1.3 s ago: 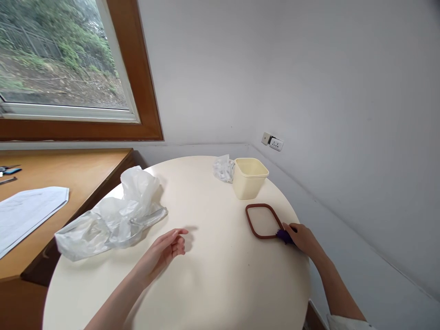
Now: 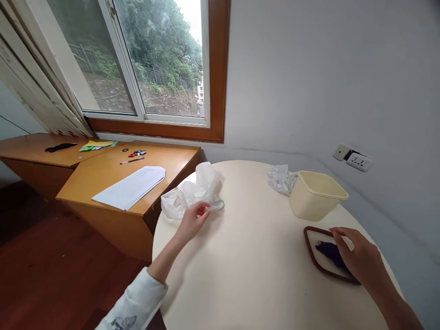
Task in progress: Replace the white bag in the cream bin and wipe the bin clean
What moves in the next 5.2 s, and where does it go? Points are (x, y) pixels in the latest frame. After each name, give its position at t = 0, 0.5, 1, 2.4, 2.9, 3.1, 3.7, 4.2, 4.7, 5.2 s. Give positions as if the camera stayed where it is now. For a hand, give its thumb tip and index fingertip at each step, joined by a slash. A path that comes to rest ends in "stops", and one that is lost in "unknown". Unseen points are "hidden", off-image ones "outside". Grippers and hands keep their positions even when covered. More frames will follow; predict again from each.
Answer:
large white plastic bag: (193, 194) (196, 199) (210, 214) (252, 213) (266, 233) (267, 228) (253, 239) (238, 233) (240, 234) (238, 237)
left hand: (213, 212)/(212, 209) (200, 214)/(201, 217) (199, 199)/(196, 196) (247, 212)/(249, 192) (217, 213)/(223, 209) (201, 207)/(207, 209) (195, 215)/(205, 215) (188, 213)/(203, 207) (220, 245)/(226, 205) (207, 227)/(218, 223)
right hand: (335, 234)/(331, 232) (240, 217)/(235, 211) (245, 197)/(252, 203) (264, 216)/(257, 205) (298, 228)/(292, 220) (317, 226)/(311, 226) (282, 221)/(278, 203) (251, 244)/(244, 226) (256, 245)/(249, 235) (253, 254)/(250, 227)

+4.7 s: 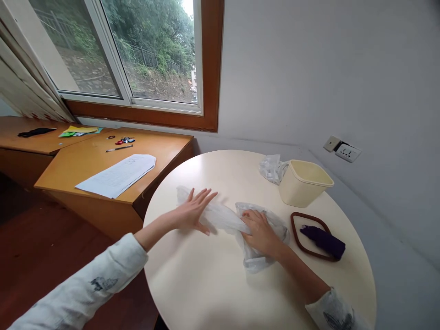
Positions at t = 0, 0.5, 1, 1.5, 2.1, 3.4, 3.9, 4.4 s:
large white plastic bag: (230, 221) (227, 224) (220, 217) (272, 222) (316, 267) hidden (390, 106) (280, 140)
cream plastic bin: (305, 183) (305, 183) (305, 183) (305, 183) (310, 180) (230, 184) (236, 191) (236, 195)
left hand: (209, 231)/(216, 193) (197, 215)/(208, 211) (177, 199)/(185, 200) (214, 210)/(228, 195) (304, 184)/(301, 172) (212, 198)/(213, 198) (222, 201)/(221, 201) (222, 201)/(223, 199)
right hand: (245, 231)/(239, 222) (242, 239)/(239, 214) (256, 237)/(252, 231) (334, 246)/(322, 230) (403, 296)/(380, 277) unknown

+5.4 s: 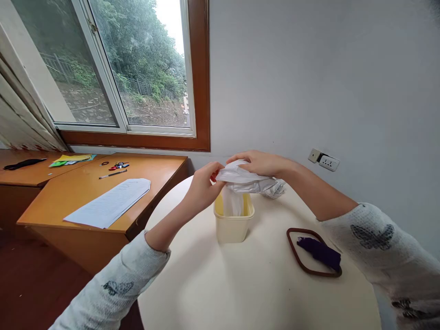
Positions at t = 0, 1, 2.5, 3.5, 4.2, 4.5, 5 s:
large white plastic bag: (239, 184) (233, 165) (243, 243) (233, 216) (234, 214) (233, 217) (233, 219)
left hand: (228, 178)/(227, 177) (195, 152)/(197, 146) (201, 236)/(203, 235) (209, 205)/(206, 203) (203, 203)/(204, 187) (230, 223)/(216, 192) (232, 238)/(219, 202)
right hand: (233, 169)/(227, 166) (268, 151)/(265, 151) (292, 208)/(279, 210) (255, 200)/(256, 203) (264, 204)/(267, 187) (240, 224)/(253, 196) (234, 235)/(245, 205)

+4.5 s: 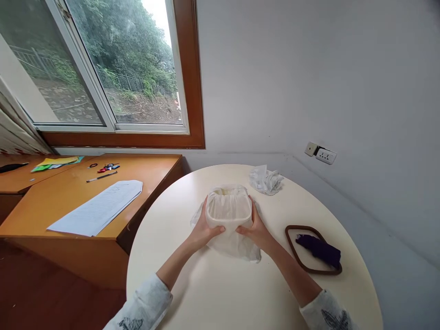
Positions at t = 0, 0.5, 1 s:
left hand: (225, 228)/(210, 193) (229, 242)/(214, 203) (215, 224)/(215, 200)
right hand: (237, 228)/(249, 196) (231, 238)/(241, 206) (260, 209)/(255, 196)

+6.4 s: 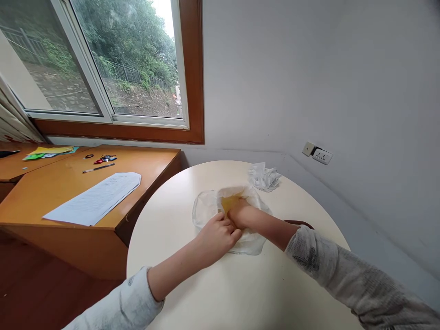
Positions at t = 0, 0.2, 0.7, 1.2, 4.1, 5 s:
left hand: (229, 234)/(231, 240) (230, 231)/(232, 235) (235, 229)/(236, 207) (208, 184)/(213, 180) (225, 212)/(220, 185) (233, 237)/(227, 245)
right hand: (235, 227)/(234, 227) (236, 225)/(236, 227) (253, 171)/(247, 166) (256, 186)/(246, 181) (269, 190)/(264, 180) (244, 226)/(245, 229)

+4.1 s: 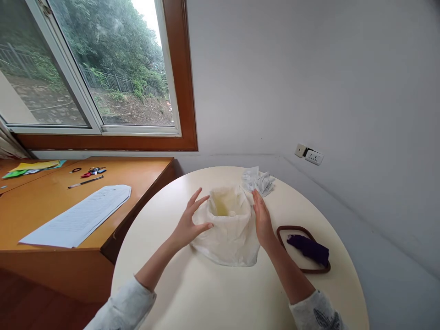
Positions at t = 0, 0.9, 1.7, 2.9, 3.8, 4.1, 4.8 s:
brown square bin rim ring: (303, 248) (303, 248) (303, 248) (275, 256) (236, 278) (224, 254) (253, 167)
purple cloth: (309, 249) (309, 249) (309, 249) (286, 253) (283, 252) (281, 248) (281, 248)
large white plastic bag: (228, 225) (225, 235) (224, 209) stops
left hand: (216, 226)/(210, 197) (224, 254)/(218, 264) (225, 229)/(221, 236) (232, 248)/(236, 238) (214, 251)/(213, 256) (202, 234)/(201, 238) (212, 199)/(219, 195)
right hand: (261, 198)/(257, 187) (237, 239)/(238, 242) (293, 218)/(282, 218) (291, 255)/(283, 250) (287, 255)/(280, 240) (281, 247)/(273, 229) (269, 172)/(276, 160)

